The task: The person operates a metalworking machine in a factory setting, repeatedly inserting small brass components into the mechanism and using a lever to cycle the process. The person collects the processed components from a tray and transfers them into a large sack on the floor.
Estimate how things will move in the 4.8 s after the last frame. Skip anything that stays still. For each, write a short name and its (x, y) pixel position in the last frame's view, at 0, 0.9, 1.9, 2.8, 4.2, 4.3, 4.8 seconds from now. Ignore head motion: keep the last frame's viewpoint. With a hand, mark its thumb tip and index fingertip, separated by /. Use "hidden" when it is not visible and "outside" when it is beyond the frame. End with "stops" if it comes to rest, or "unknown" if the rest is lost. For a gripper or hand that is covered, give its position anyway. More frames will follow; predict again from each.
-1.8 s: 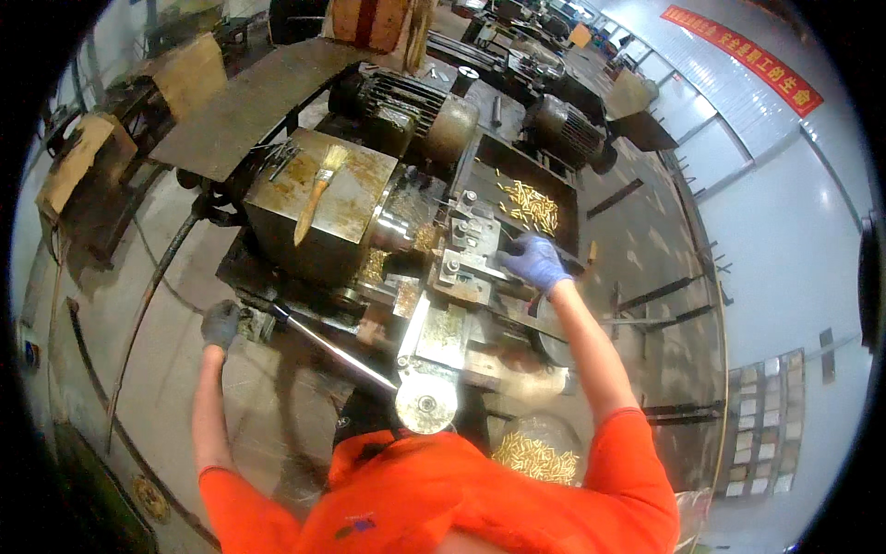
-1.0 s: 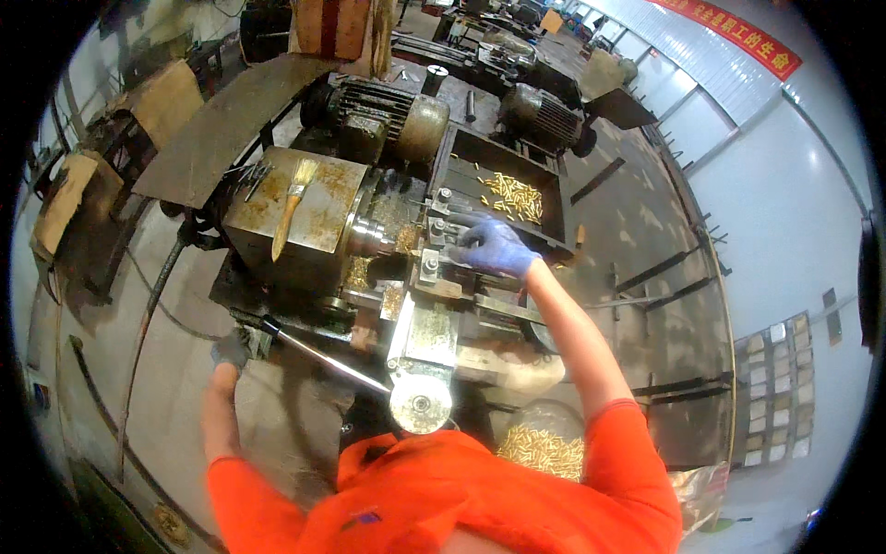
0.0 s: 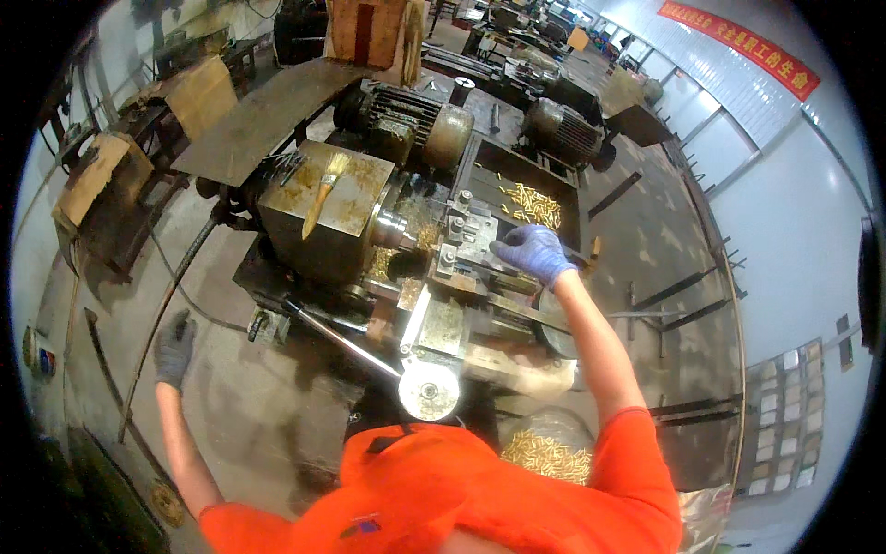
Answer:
wooden-handled paintbrush: (323, 194) (323, 194) (323, 194) (320, 199) hidden hidden (373, 175)
long steel clamping lever: (158, 316) (166, 306) (214, 320) (214, 341) stops
left hand: (191, 325)/(185, 314) (151, 337)/(144, 332) (205, 358)/(194, 365) (313, 224)/(309, 206) (423, 210)/(420, 203) (426, 205)/(426, 198) (381, 182)/(374, 159)
right hand: (491, 247)/(505, 248) (410, 307)/(430, 283) (397, 258)/(420, 245) (503, 316)/(514, 301) (543, 373)/(552, 367) (543, 372)/(552, 367) (566, 396)/(571, 392)

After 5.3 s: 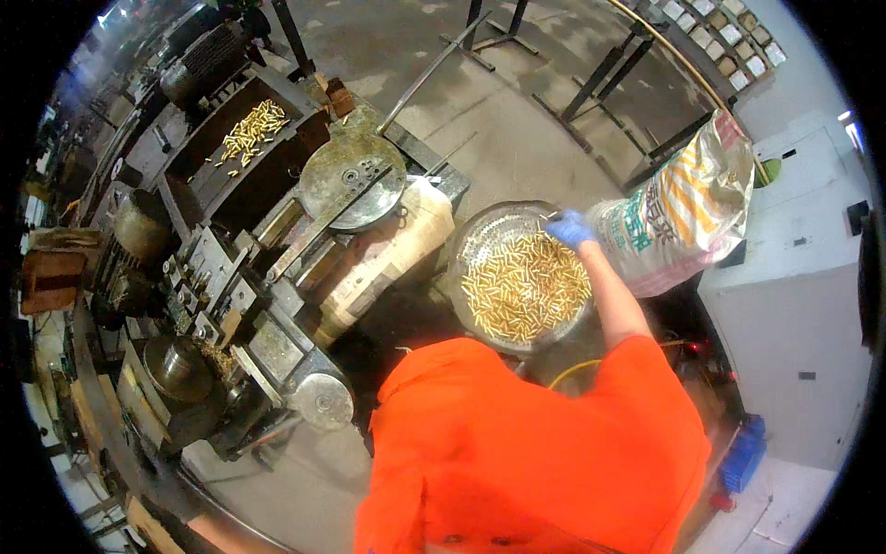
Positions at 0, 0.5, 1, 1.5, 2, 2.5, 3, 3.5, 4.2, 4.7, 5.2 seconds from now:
long steel clamping lever: (228, 519) (228, 519) (228, 519) (228, 519) (228, 519) (228, 519) (228, 519) (228, 519) (261, 518) (249, 526) outside
small brass pin: hidden hidden hidden hidden hidden (317, 340) (318, 358) (238, 509) (280, 540) (271, 543) (275, 390)
left hand: (145, 441)/(133, 433) (158, 472)/(150, 462) (169, 480)/(162, 472) (173, 489)/(162, 479) (195, 493)/(179, 480) (316, 364)/(321, 359) (297, 382)/(303, 372) (243, 522)/(243, 515) (286, 543)/(291, 541) (276, 545)/(278, 541) (256, 427)/(255, 418)
right hand: (540, 226)/(548, 223) (518, 259)/(523, 245) (517, 252)/(526, 244) (510, 256)/(519, 242) (501, 237)/(510, 223) (344, 400)/(313, 380) (319, 407)/(302, 396) (197, 340)/(198, 319) (156, 290)/(142, 286) (156, 289)/(151, 267) (278, 436)/(269, 418)

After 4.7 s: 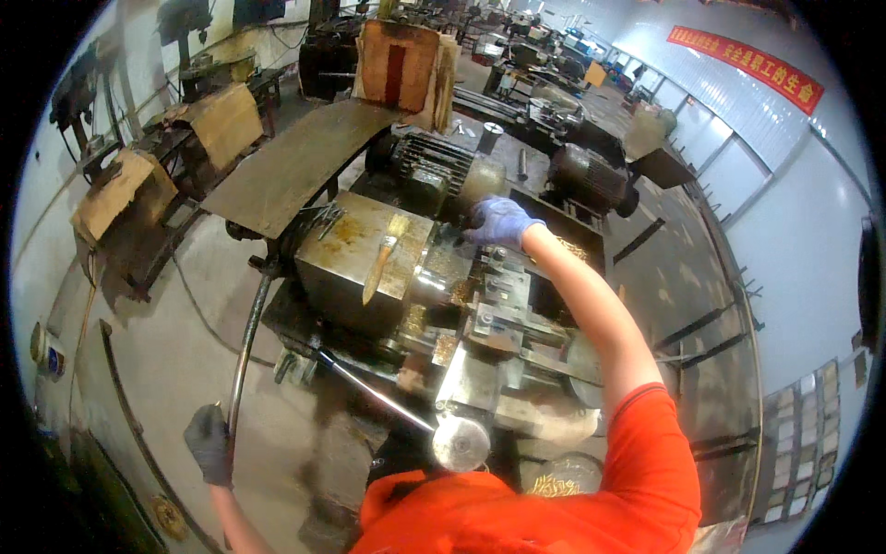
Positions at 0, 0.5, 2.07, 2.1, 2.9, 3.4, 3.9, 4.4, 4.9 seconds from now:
long steel clamping lever: (238, 381) (239, 414) (241, 396) (240, 398) (182, 350) (192, 359) stops
steel feed lever on crank disc: (681, 359) (681, 359) (681, 359) (681, 359) (681, 359) (681, 359) (681, 359) (647, 372) (632, 434)
small brass pin: (217, 404) (453, 395) hidden hidden hidden (446, 295) stops
left hand: (216, 411)/(219, 411) (459, 406)/(453, 397) (238, 433)/(234, 439) (237, 437)/(233, 442) (157, 382)/(155, 374) (282, 366)/(276, 363) (275, 362)/(272, 355) (323, 346)/(313, 343) (312, 321)/(309, 321)
right hand: (468, 235)/(477, 221) (474, 432)/(479, 416) (442, 318)/(451, 300) (442, 319)/(451, 301) (429, 318)/(454, 304) (547, 369)/(556, 359) (615, 388)/(623, 382) (634, 375)/(639, 370) (637, 453)/(642, 456)

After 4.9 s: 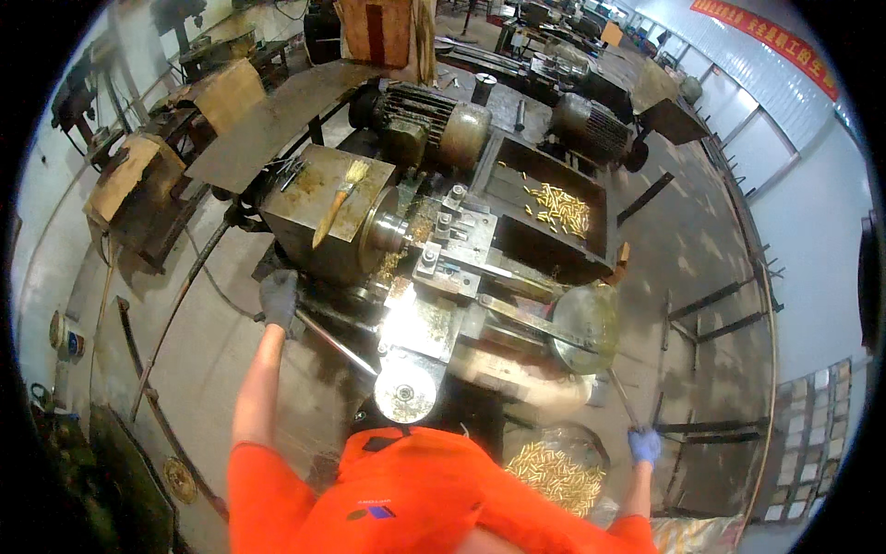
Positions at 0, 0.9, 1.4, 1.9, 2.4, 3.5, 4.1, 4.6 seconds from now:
chrome lever with round hub: (332, 341) (330, 339) (325, 338) (309, 387) (307, 403) (307, 398) (314, 397) (320, 399)
steel feed lever on crank disc: (630, 409) (621, 438) (622, 406) (651, 387) (637, 426) (634, 422) stops
sliding steel tool carriage: (457, 247) (456, 251) (462, 250) (474, 266) (455, 271) (463, 268) (455, 274) (452, 274)
left hand: (294, 272)/(292, 273) (291, 266)/(289, 268) (288, 275)/(282, 275) (262, 359)/(260, 366) (258, 380)/(258, 389) (257, 376)/(258, 383) (269, 368)/(265, 370) (292, 368)/(288, 367)
right hand: (633, 430)/(639, 434) (626, 482)/(631, 487) (624, 419)/(633, 416) (663, 392)/(669, 394) (659, 450)/(665, 450) (649, 454)/(657, 457) stops

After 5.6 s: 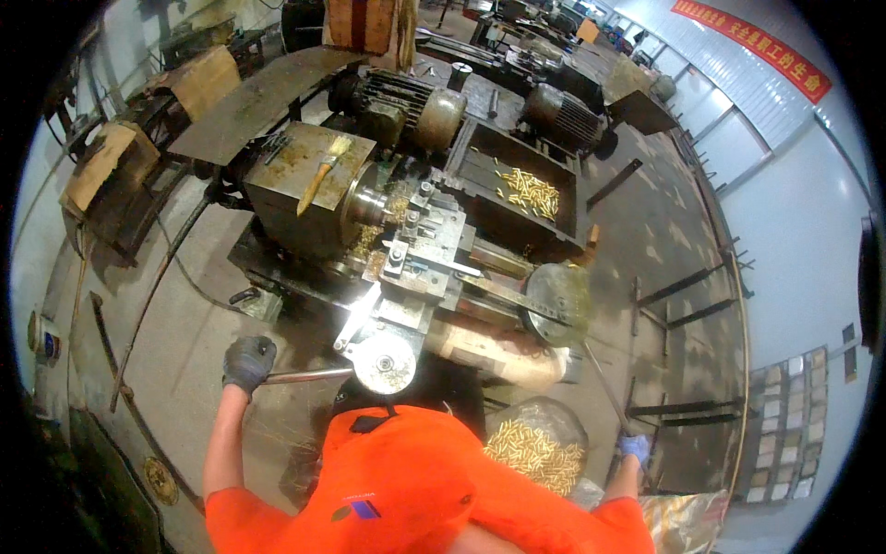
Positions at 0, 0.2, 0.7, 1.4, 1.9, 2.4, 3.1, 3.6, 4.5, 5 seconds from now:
chrome lever with round hub: (300, 375) (300, 375) (300, 376) (301, 376) (302, 378) (302, 377) (301, 377) (300, 378) (288, 409) (293, 452)
steel feed lever on crank disc: (615, 402) (613, 401) (611, 404) (609, 406) (606, 410) (604, 413) (602, 418) (599, 415) (620, 310) (623, 351)
sliding steel tool carriage: (428, 244) (428, 244) (429, 245) (431, 244) (428, 246) (429, 246) (430, 247) (427, 247) (416, 262) (391, 282)
left hand: (271, 348)/(269, 348) (271, 348)/(269, 347) (272, 348)/(268, 346) (272, 346)/(268, 344) (271, 347)/(266, 343) (270, 346)/(266, 343) (271, 346)/(266, 342) (270, 348)/(267, 343) (251, 402)/(255, 410) (268, 452)/(271, 466)
right hand: (624, 436)/(633, 440) (624, 437)/(632, 442) (622, 440)/(629, 446) (618, 446)/(625, 453) (614, 451)/(623, 456) (612, 453)/(620, 461) (603, 463)/(614, 469) (598, 446)/(607, 450) (620, 312)/(631, 302) (632, 344)/(638, 352)

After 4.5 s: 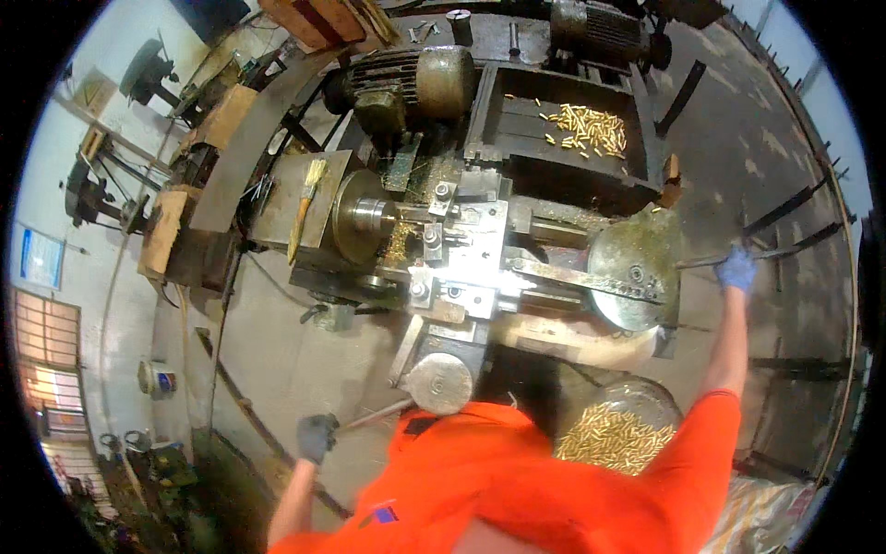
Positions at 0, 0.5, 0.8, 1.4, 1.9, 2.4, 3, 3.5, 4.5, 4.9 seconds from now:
chrome lever with round hub: (367, 417) (372, 456) (371, 456) (374, 449) (395, 419) (406, 414) stops
steel feed lever on crank disc: (723, 259) (730, 310) (728, 326) (721, 332) (703, 359) (711, 359) (717, 366) (714, 372) (706, 383) (706, 388)
sliding steel tool carriage: (467, 251) (448, 277) (443, 277) (446, 266) (451, 256) (464, 250) (474, 247) stops
left hand: (330, 416)/(336, 422) (347, 459)/(351, 471) (348, 462)/(351, 474) (362, 448)/(360, 456) (414, 418)/(409, 408) (416, 422)/(412, 410) stops
right hand: (722, 262)/(735, 248) (739, 301)/(745, 310) (737, 321)/(743, 329) (732, 331)/(738, 342) (713, 374)/(719, 383) (721, 395)/(729, 398) (729, 414)/(737, 421) (726, 422)/(732, 430) (713, 439)/(718, 444) (710, 442)/(715, 450)

